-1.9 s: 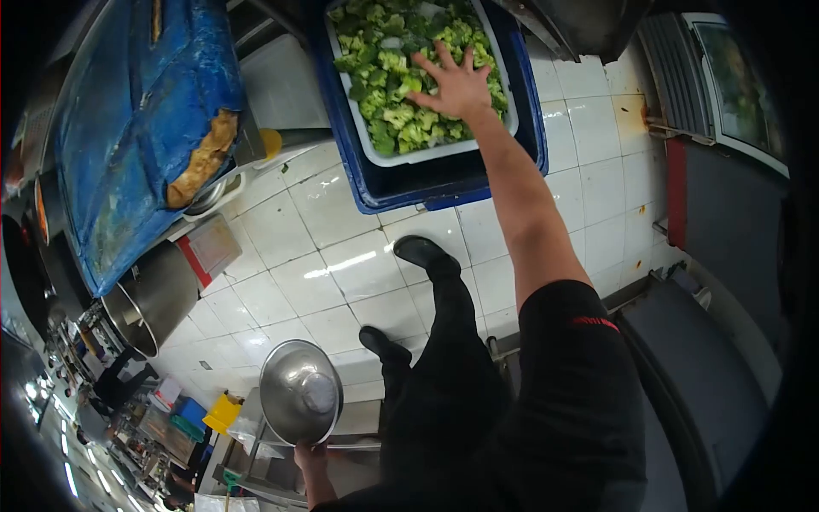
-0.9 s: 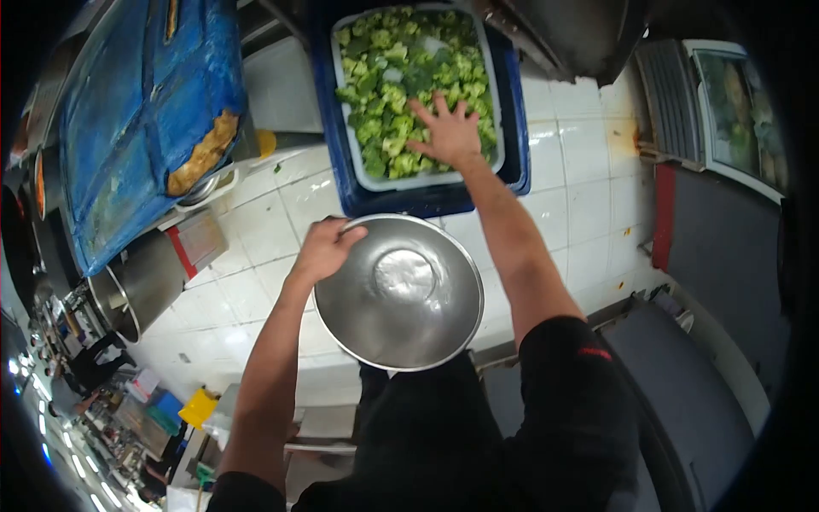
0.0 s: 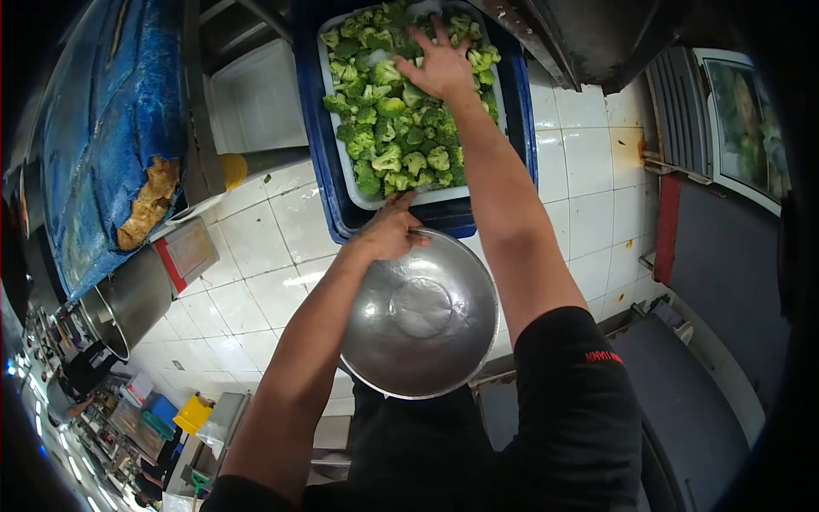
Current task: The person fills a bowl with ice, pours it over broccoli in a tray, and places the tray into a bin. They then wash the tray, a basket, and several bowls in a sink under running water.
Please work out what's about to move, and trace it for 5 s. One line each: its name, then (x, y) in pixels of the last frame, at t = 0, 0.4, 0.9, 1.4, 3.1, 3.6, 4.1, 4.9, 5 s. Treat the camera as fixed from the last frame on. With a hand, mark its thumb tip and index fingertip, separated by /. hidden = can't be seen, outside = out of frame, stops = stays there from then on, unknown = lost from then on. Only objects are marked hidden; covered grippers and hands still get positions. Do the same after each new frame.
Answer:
large steel mixing bowl: (417, 314) (424, 313) (418, 315) (421, 312) (418, 309) (417, 307) (399, 315) (413, 305) (414, 305)
left hand: (426, 241)/(416, 233) (432, 245)/(424, 237) (430, 250)/(426, 240) (430, 252)/(428, 242) stops
right hand: (397, 58)/(411, 22) (373, 113)/(372, 72) (390, 64)/(370, 39) (386, 16)/outside (422, 32)/(441, 14) (432, 12)/outside outside outside unknown

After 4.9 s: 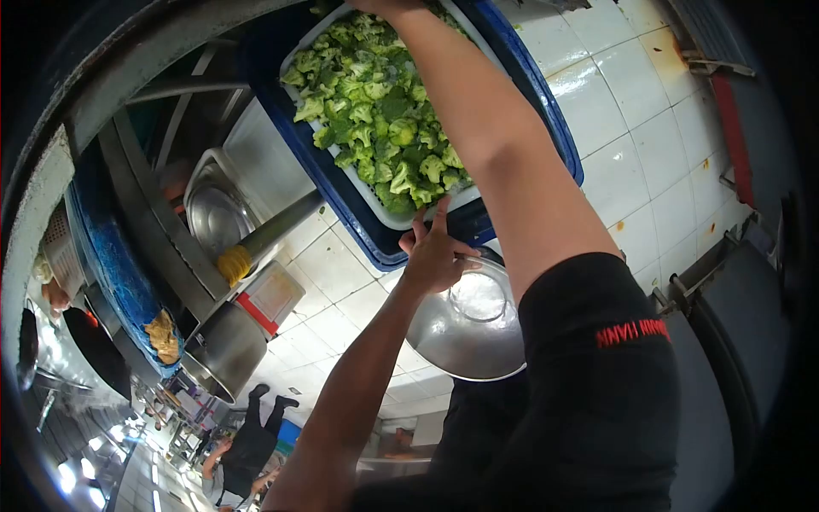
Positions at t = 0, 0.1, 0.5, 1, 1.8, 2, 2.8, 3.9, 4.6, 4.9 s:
large steel mixing bowl: (470, 317) (470, 317) (470, 318) (472, 318) (476, 316) (476, 316) (454, 322) (316, 437) (227, 462) (253, 478)

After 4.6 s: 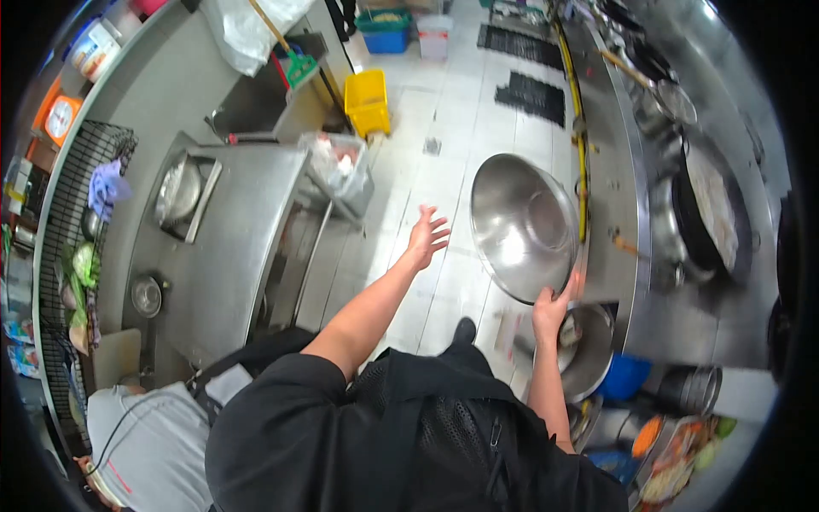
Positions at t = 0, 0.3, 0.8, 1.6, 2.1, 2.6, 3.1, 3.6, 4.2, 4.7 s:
large steel mixing bowl: (523, 228) (433, 119) (486, 93) outside outside (279, 17) (274, 46) (274, 42) (297, 26) (285, 57)
left hand: (423, 204)/(433, 208) (343, 113)/(364, 108) (353, 183)/(348, 192) (373, 20)/(369, 26) outside (279, 22)/(267, 22) (275, 43)/(279, 48) (278, 34)/(284, 37) (295, 25)/(297, 27) (282, 47)/(286, 51)
right hand: (544, 284)/(563, 262) (491, 124)/(486, 97) (497, 85)/(495, 80) outside outside (300, 3)/(297, 2) (265, 26)/(260, 32) (250, 37)/(250, 38) (227, 55)/(228, 57) (255, 92)/(258, 93)

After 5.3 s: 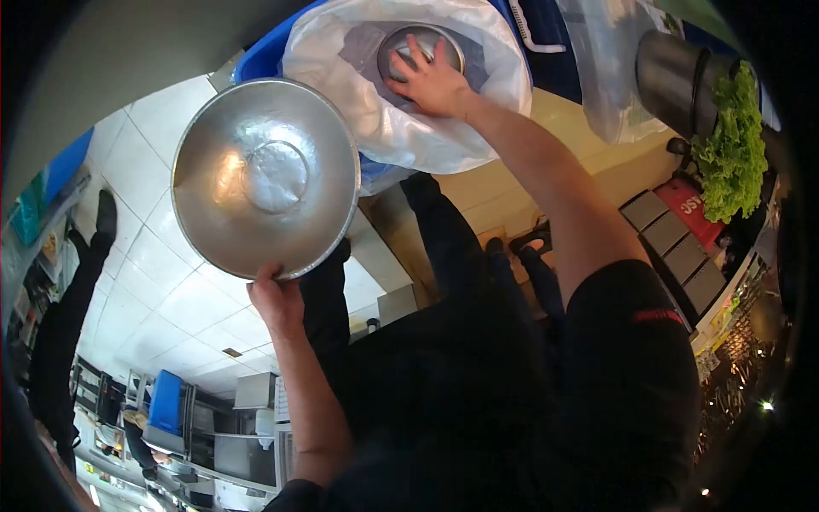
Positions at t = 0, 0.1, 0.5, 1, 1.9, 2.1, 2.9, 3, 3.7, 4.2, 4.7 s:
large steel mixing bowl: (265, 179) (264, 177) (265, 176) (257, 181) (251, 179) (241, 176) (252, 174) (256, 171) (278, 166) (280, 172) (267, 174)
small steel bowl: (420, 59) (420, 71) (414, 70) (411, 72) (473, 60) (451, 63) (411, 72) (421, 71) (272, 120) (378, 54) (393, 78)
pile of ice cubes: hidden hidden hidden hidden hidden hidden (409, 71) (420, 71) (280, 164) (299, 147) (279, 148)
left hand: (276, 260)/(268, 245) (275, 254)/(266, 239) (275, 251)/(275, 239) (271, 254)/(267, 239) (255, 256)/(249, 243) (244, 256)/(238, 244) (250, 252)/(235, 241) (253, 250)/(243, 237) (265, 238)/(257, 223) (260, 245)/(254, 233) (253, 249)/(246, 234)
right hand: (415, 90)/(391, 74) (409, 96)/(383, 84) (401, 92)/(382, 78) (412, 76)/(401, 48) (487, 60)/(482, 35) (472, 58)/(467, 36) (440, 63)/(435, 47) (455, 61)/(450, 44) (350, 126)/(302, 88) (394, 40)/(373, 23) (401, 78)/(395, 70)

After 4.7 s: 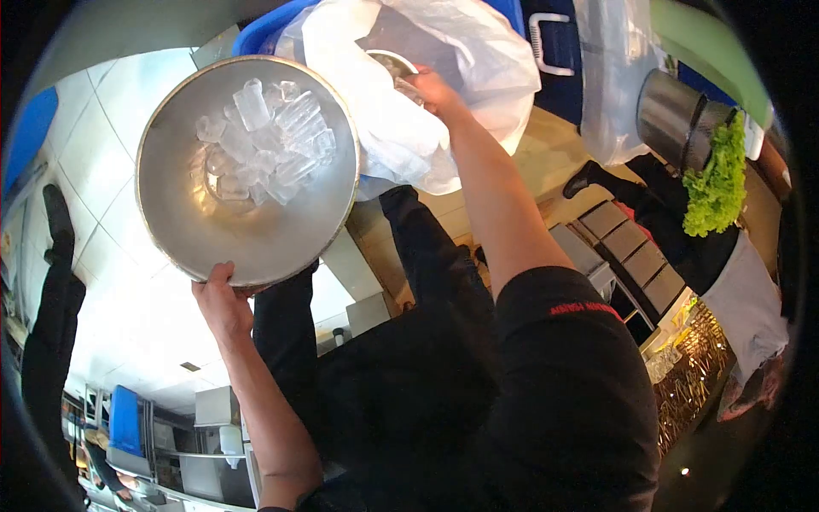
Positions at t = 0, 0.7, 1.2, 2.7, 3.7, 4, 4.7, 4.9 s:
large steel mixing bowl: (248, 172) (243, 177) (245, 172) (268, 158) (270, 159) stops
small steel bowl: (392, 77) (327, 107) (422, 51) (325, 105) (401, 76) (464, 71) (453, 50) (459, 77)
pile of ice cubes: (265, 141) (254, 154) (257, 152) (291, 140) (273, 152) stops
left hand: (231, 262)/(219, 242) (231, 260)/(220, 239) (228, 260)/(223, 241) (241, 240)/(233, 220) (235, 238)/(237, 223) (236, 238)/(238, 219) (236, 237)/(235, 214) (237, 230)/(234, 210)
right hand: (397, 78)/(390, 69) (392, 98)/(357, 54) (430, 55)/(404, 31) (388, 115)/(350, 51) (421, 67)/(412, 52) (503, 57)/(494, 42) (490, 61)/(487, 10) (380, 91)/(368, 53)

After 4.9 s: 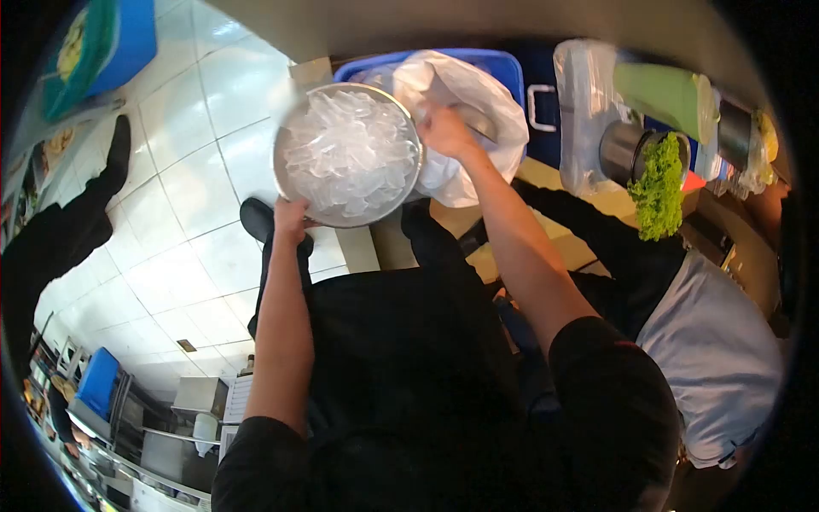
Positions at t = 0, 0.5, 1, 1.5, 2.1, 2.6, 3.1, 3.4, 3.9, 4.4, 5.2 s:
large steel mixing bowl: (348, 155) (229, 161) hidden hidden hidden hidden hidden hidden hidden hidden hidden
pile of ice cubes: (348, 151) (216, 163) hidden hidden hidden hidden hidden hidden hidden hidden hidden
left hand: (307, 197)/(305, 186) (177, 213)/(187, 192) unknown
right hand: (429, 124)/(425, 102) (314, 127)/(311, 112) unknown

